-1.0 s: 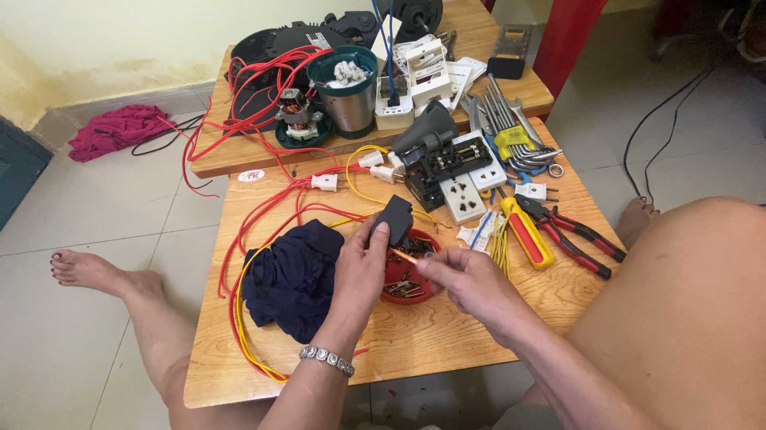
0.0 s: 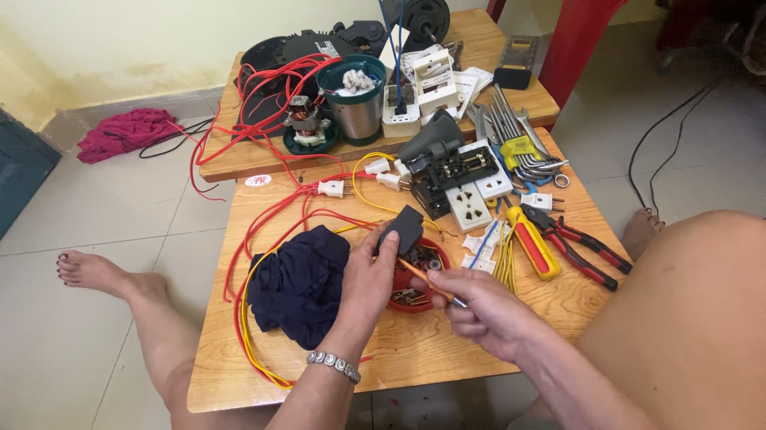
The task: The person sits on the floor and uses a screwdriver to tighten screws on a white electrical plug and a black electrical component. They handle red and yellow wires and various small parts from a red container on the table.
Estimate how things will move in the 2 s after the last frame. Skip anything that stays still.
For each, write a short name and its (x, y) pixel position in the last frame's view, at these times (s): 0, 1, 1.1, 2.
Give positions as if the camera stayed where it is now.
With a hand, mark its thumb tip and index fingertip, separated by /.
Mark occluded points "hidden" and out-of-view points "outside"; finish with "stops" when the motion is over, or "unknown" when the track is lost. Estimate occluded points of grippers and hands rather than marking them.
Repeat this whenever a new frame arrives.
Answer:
black electrical component with wires: (403, 229) (386, 222) (388, 223) (405, 226)
small orange screwdriver: (423, 276) (417, 262) (418, 262) (424, 270)
left hand: (392, 238)/(395, 227) (366, 222)/(372, 233) (368, 224)/(373, 235) (391, 229)/(396, 232)
right hand: (433, 277)/(427, 289) (434, 271)/(423, 264) (433, 271)/(423, 265) (439, 278)/(427, 287)

